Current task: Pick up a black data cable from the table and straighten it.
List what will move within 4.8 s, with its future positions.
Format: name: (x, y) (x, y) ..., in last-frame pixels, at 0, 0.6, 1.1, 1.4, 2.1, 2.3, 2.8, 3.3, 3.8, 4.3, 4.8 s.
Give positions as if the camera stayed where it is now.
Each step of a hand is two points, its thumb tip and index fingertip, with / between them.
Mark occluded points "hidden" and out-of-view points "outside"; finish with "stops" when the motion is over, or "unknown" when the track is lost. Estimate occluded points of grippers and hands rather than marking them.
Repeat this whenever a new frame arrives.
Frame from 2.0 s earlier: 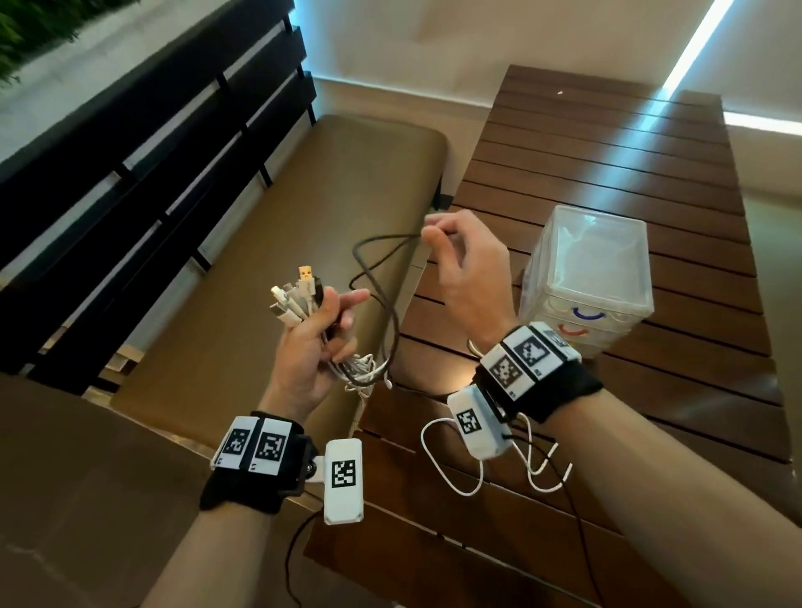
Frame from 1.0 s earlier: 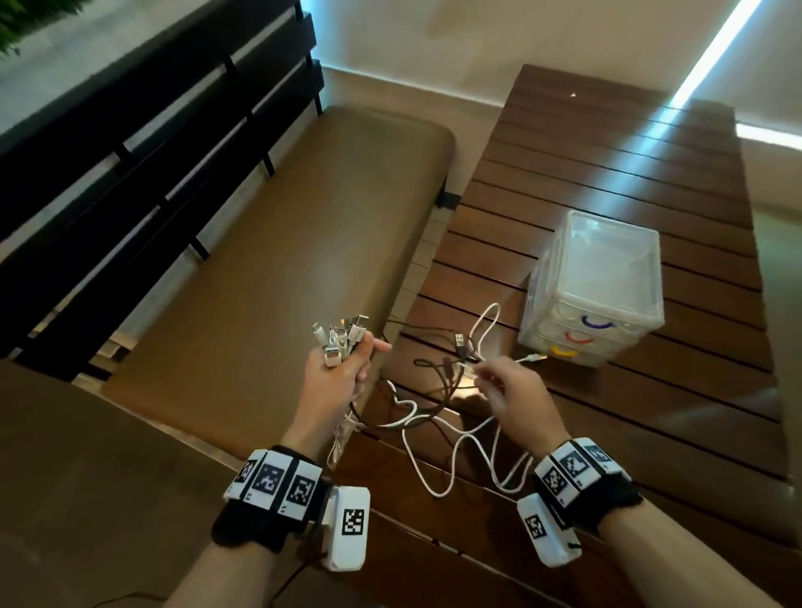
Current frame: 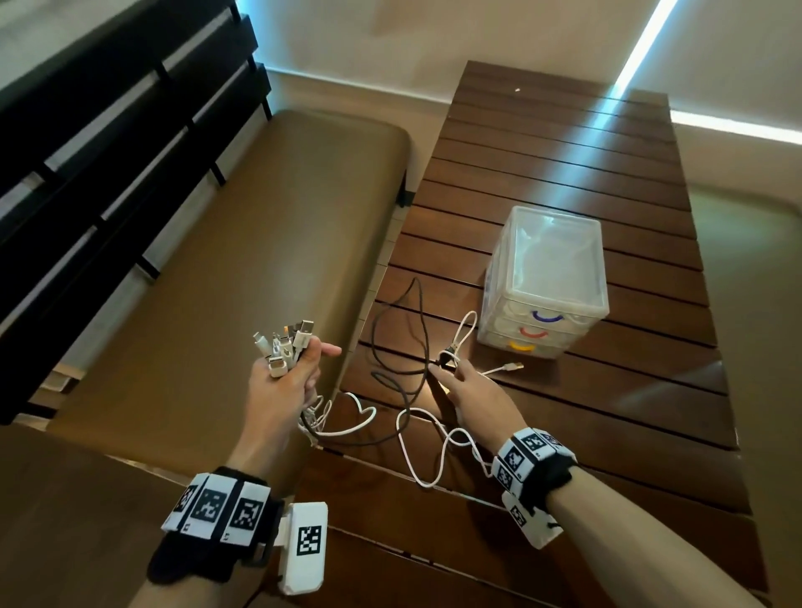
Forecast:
bundle of white data cables: (294, 374) (298, 372) (273, 381) (235, 402) (227, 392) (242, 374) (301, 353) (301, 363) (276, 387) (238, 407) (256, 390)
black data cable: (395, 364) (408, 366) (364, 334) (288, 313) (299, 392) (311, 384) (355, 395) (351, 412) hidden hidden hidden
white data cable: (447, 435) (447, 435) (447, 435) (447, 435) (447, 435) (452, 426) (478, 420) (496, 414) (260, 530) (199, 588) (221, 585)
left hand: (312, 336)/(335, 352) (317, 336)/(341, 352) (287, 342)/(314, 354) (248, 359)/(277, 370) (218, 338)/(260, 354) (239, 318)/(269, 351) (319, 320)/(333, 351) (319, 324)/(339, 359) (327, 373)/(327, 372) (269, 366)/(286, 391) (277, 340)/(298, 370)
right hand: (454, 395)/(432, 366) (451, 393)/(451, 388) (385, 338)/(387, 338) (325, 360)/(321, 317) (360, 363)/(365, 389) (445, 354)/(436, 361) (519, 379)/(520, 379) (568, 233)/(566, 233) (304, 357)/(296, 364) (276, 377)/(263, 400) (251, 419)/(221, 394)

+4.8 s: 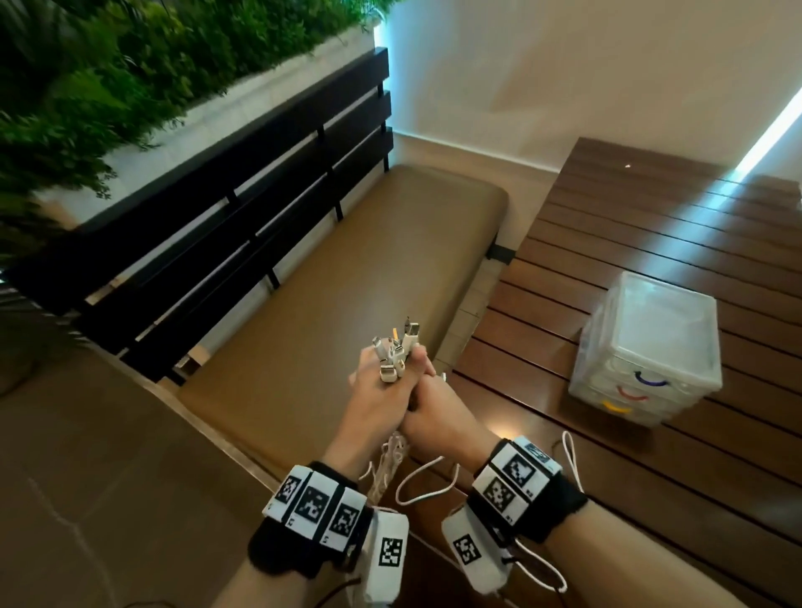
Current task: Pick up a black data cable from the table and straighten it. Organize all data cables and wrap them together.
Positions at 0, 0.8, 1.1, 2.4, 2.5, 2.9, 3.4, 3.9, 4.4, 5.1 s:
bundle of white data cables: (395, 382) (348, 291) (352, 285) (386, 261) (388, 271) (426, 280) (428, 258) (428, 257) (424, 273) (411, 237)
white data cable: (432, 483) (371, 364) (373, 353) (417, 393) (422, 401) (486, 470) (403, 400) hidden hidden hidden
left hand: (426, 344)/(432, 373) (373, 248)/(370, 257) (372, 240)/(370, 248) (431, 403)/(442, 403) (464, 437)/(478, 423) (483, 479)/(505, 457) (378, 396)/(399, 385) (421, 435)/(439, 417) (436, 336)/(444, 310) (436, 331)/(430, 339)
right hand: (383, 406)/(363, 381) (332, 305)/(327, 312) (335, 306)/(338, 317) (368, 248)/(386, 265) (367, 262)/(391, 282) (403, 269)/(423, 294) (413, 231)/(430, 258) (415, 230)/(430, 258) (390, 235)/(402, 281) (350, 175)/(371, 203)

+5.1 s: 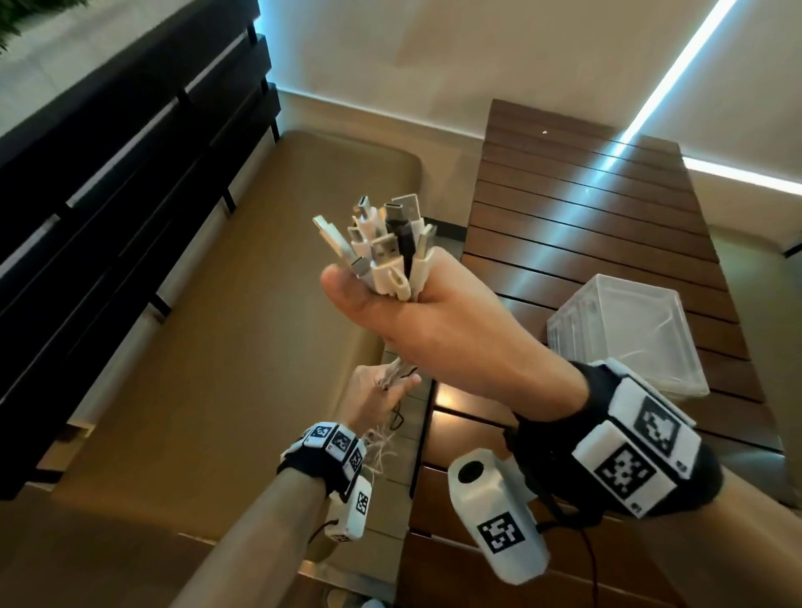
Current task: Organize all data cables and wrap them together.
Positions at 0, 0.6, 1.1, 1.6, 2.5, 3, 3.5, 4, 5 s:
bundle of white data cables: (391, 295) (378, 316) (384, 271) (370, 277) (398, 256) (409, 302) (417, 276) (467, 271) (422, 292)
left hand: (417, 378)/(412, 391) (374, 405)/(376, 334) (408, 338)/(399, 358) (383, 419)/(389, 384) (402, 386)/(393, 407) (349, 456)/(371, 401) (456, 342)/(462, 338) (473, 358)/(465, 358) (401, 411)/(392, 415)
right hand: (330, 267)/(382, 320) (332, 293)/(367, 328) (314, 244)/(362, 280) (296, 255)/(360, 289) (328, 200)/(392, 241) (346, 275)/(392, 318) (376, 265)/(413, 282) (416, 215)/(461, 244) (384, 255)/(419, 278)

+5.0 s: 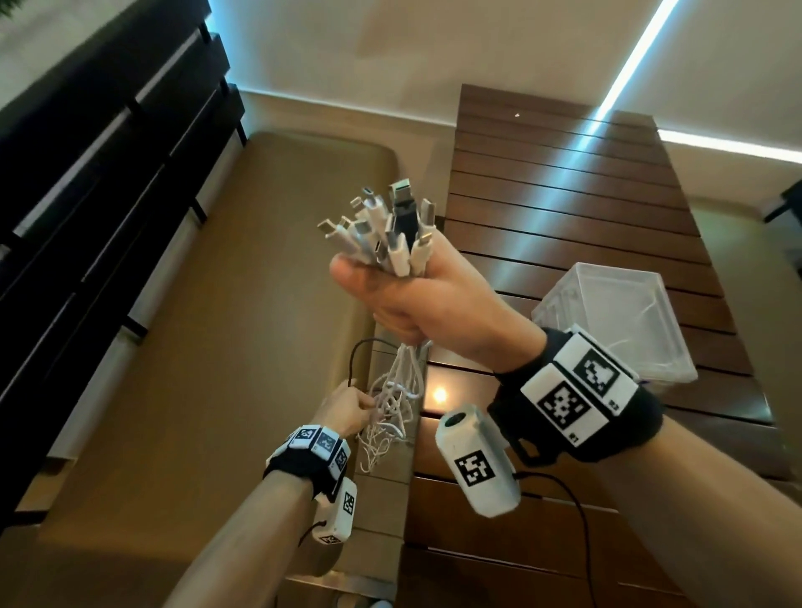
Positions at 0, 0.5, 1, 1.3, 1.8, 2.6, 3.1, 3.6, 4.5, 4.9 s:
bundle of white data cables: (395, 301) (413, 295) (414, 297) (407, 306) (413, 306) (403, 322) (403, 337) (404, 337) (406, 337) (571, 455)
left hand: (389, 419)/(380, 425) (371, 422)/(343, 378) (371, 461)/(351, 382) (352, 404)/(357, 400) (364, 414)/(368, 401) (340, 407)/(343, 409) (284, 412)/(294, 418) (270, 386)/(274, 386) (434, 382)/(428, 378) (532, 486)/(490, 509)
right hand: (332, 279)/(371, 302) (373, 231)/(393, 263) (366, 225)/(411, 275) (357, 245)/(408, 288) (374, 247)/(430, 288) (369, 247)/(421, 300) (375, 270)/(437, 311) (375, 278)/(433, 314) (359, 299)/(390, 353) (590, 432)/(645, 500)

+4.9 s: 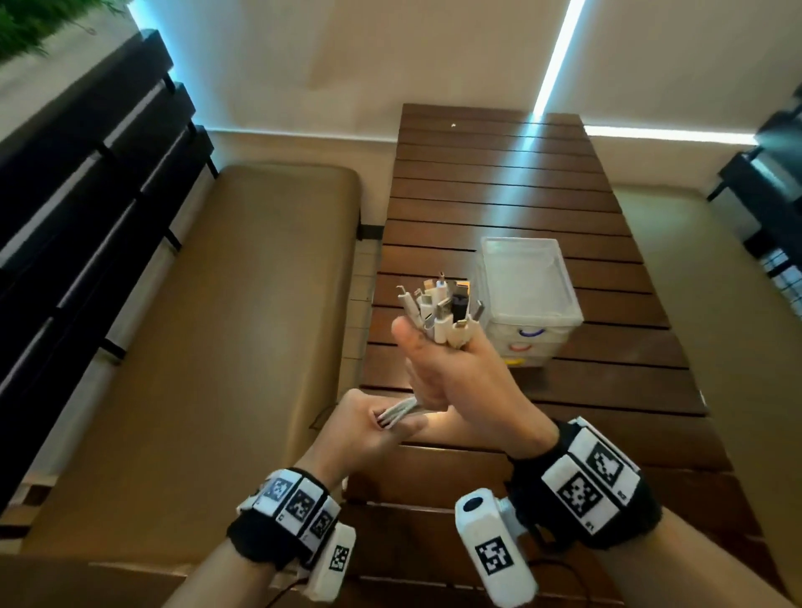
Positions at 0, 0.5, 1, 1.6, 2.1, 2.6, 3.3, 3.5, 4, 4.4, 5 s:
bundle of white data cables: (426, 370) (535, 440) (594, 431) (573, 439) (547, 445) (527, 446) (602, 439) (589, 449) (577, 442) (600, 456) (621, 458)
left hand: (424, 416)/(390, 440) (371, 434)/(351, 449) (486, 485)/(466, 374) (391, 445)/(394, 451) (343, 451)/(335, 457) (331, 497)/(334, 429) (597, 466)/(568, 468) (570, 475)/(520, 467) (581, 452)/(545, 457) (595, 463)/(545, 467) (633, 476)/(592, 464)
right hand: (395, 326)/(431, 368) (616, 376)/(684, 440) (595, 366)/(626, 401) (660, 358)/(699, 403) (642, 376)/(672, 409) (615, 385)/(648, 410) (632, 348)/(669, 398) (615, 366)/(638, 412) (567, 411)/(568, 438) (619, 381)/(600, 410) (656, 369)/(594, 404)

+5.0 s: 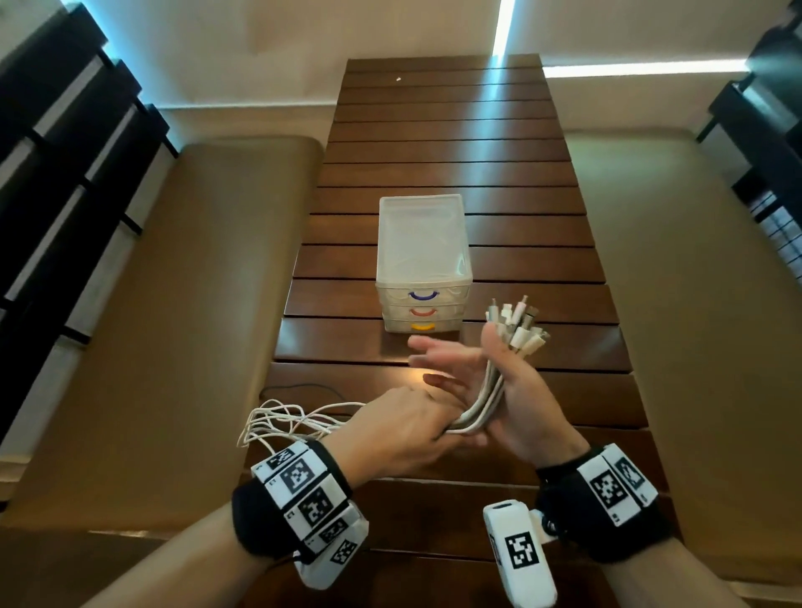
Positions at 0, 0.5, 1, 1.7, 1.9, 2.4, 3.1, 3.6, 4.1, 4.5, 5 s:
bundle of white data cables: (464, 420) (456, 417) (430, 417) (410, 413) (411, 416) (412, 428) (416, 444) (416, 426) (427, 428) (418, 403) (406, 390)
left hand: (482, 438)/(461, 427) (483, 434)/(477, 426) (407, 432)/(372, 436) (431, 438)/(417, 433) (425, 438)/(400, 419) (415, 440)/(381, 431) (408, 435)/(444, 386) (401, 426)/(403, 412) (409, 422)/(427, 409) (399, 418)/(417, 387) (396, 429)/(377, 428)
right hand: (486, 326)/(426, 366) (465, 327)/(473, 394) (446, 335)/(451, 387) (388, 374)/(386, 418) (390, 386)/(394, 441) (379, 429)/(415, 470) (405, 493)/(415, 487) (400, 460)/(419, 461) (400, 461)/(394, 454) (384, 435)/(406, 441) (407, 427)/(416, 419)

